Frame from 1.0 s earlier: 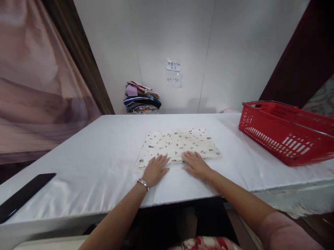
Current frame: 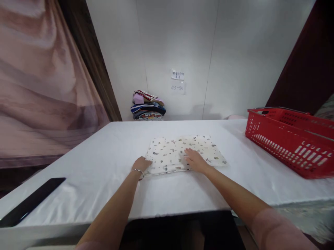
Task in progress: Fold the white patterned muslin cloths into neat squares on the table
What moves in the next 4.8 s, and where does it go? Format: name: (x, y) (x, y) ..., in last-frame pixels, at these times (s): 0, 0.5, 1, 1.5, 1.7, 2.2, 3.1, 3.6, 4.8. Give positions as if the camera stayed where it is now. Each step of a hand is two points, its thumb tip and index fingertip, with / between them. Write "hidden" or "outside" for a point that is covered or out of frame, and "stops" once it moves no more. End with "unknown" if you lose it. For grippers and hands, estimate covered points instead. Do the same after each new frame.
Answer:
white patterned muslin cloth: (184, 153) (182, 154) (187, 151) (201, 147) (202, 147) (204, 148) (205, 149) (182, 155) (178, 155)
left hand: (151, 162)/(148, 162) (153, 153)/(152, 160) (160, 141)/(160, 144) (218, 141)/(216, 145) (211, 144)/(211, 146) (198, 151)/(194, 147) (195, 155)/(185, 150) unknown
right hand: (185, 157)/(183, 151) (182, 144)/(185, 140) (181, 146)/(182, 142) (219, 141)/(206, 144) (219, 142)/(207, 148) (213, 143)/(214, 144) (214, 149)/(219, 151) (207, 152)/(207, 155) (209, 161)/(208, 157)

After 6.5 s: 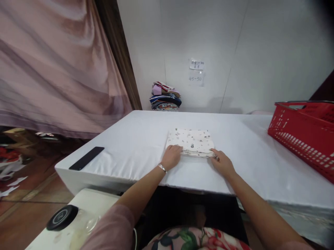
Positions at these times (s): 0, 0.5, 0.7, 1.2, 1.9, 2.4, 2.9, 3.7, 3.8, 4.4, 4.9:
left hand: (180, 155)/(184, 149) (166, 146)/(163, 153) (167, 144)/(164, 151) (171, 146)/(166, 150) (173, 147)/(168, 149) (171, 149)/(166, 152) (169, 151)/(165, 152) (168, 149)/(165, 151) (168, 151)/(165, 152) (169, 150)/(165, 152) (168, 147)/(167, 147)
right hand: (213, 158)/(211, 149) (212, 155)/(213, 149) (212, 155)/(213, 149) (212, 156)/(213, 149) (212, 156)/(213, 149) (213, 156)/(213, 149) (213, 156)/(213, 149) (213, 156)/(213, 150) (213, 156)/(213, 150) (216, 149)/(218, 157) (213, 149)/(214, 152)

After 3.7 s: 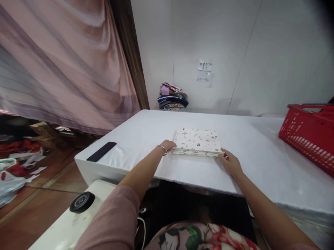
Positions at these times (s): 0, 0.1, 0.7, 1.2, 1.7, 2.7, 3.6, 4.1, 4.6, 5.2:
left hand: (176, 147)/(173, 148) (176, 148)/(173, 150) (176, 148)/(173, 149) (176, 145)/(175, 145) (177, 146)/(173, 149) (177, 149)/(174, 151) (177, 145)/(175, 148) (177, 140)/(175, 144) (177, 136)/(176, 138) (180, 144)/(178, 146)
right hand: (220, 156)/(221, 150) (220, 156)/(221, 150) (224, 149)/(226, 157) (221, 149)/(221, 152) (218, 154)/(220, 148) (218, 155)/(218, 149) (218, 146)/(218, 147) (222, 140)/(219, 140) (218, 138)/(217, 137) (220, 149)/(220, 147)

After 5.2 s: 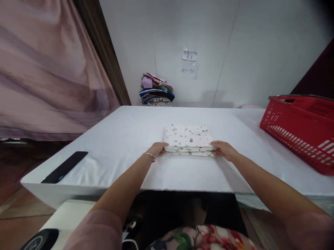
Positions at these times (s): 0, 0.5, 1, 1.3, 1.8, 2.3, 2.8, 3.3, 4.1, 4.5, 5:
left hand: (169, 145)/(166, 149) (166, 146)/(163, 148) (166, 147)/(163, 148) (164, 149)/(161, 148) (186, 153)/(186, 154) (187, 152)/(188, 154) (187, 154)/(188, 154) (187, 153)/(188, 153) (187, 155)/(189, 151) (187, 155)/(189, 152) (186, 154)/(188, 154)
right hand: (211, 146)/(211, 145) (211, 149)/(210, 148) (211, 153)/(209, 153) (212, 155)/(209, 154) (200, 153)/(197, 153) (200, 153)/(196, 152) (202, 154)/(197, 151) (199, 156)/(196, 153) (200, 155)/(197, 155) (200, 155)/(197, 154) (198, 156)/(196, 154)

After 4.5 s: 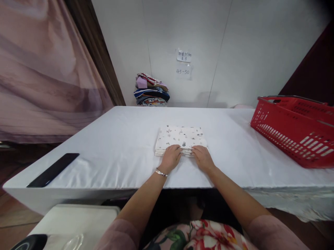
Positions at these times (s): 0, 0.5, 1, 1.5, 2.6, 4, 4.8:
left hand: (182, 154)/(184, 151) (180, 152)/(182, 152) (181, 154)/(183, 152) (179, 155)/(182, 151) (159, 147)/(158, 150) (172, 155)/(174, 153) (174, 155)/(177, 150)

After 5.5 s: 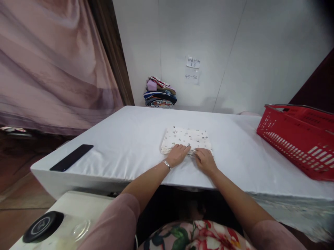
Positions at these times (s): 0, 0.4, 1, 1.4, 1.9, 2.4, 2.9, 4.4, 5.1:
white patterned muslin cloth: (186, 141) (186, 141) (185, 141) (186, 142) (186, 141) (184, 141) (186, 141) (198, 148) (201, 139)
left hand: (185, 152)/(191, 147) (183, 151)/(189, 146) (184, 153)/(187, 152) (183, 154)/(188, 151) (183, 153)/(188, 150) (184, 154)/(188, 153) (178, 151)/(177, 153) (176, 140)/(176, 138) (182, 146)/(182, 139)
right hand: (197, 156)/(194, 154) (197, 155)/(196, 155) (202, 157)/(198, 152) (213, 159)/(211, 152) (211, 152)/(212, 149) (202, 154)/(200, 145) (199, 158)/(196, 152) (214, 140)/(215, 137) (203, 145)/(200, 142)

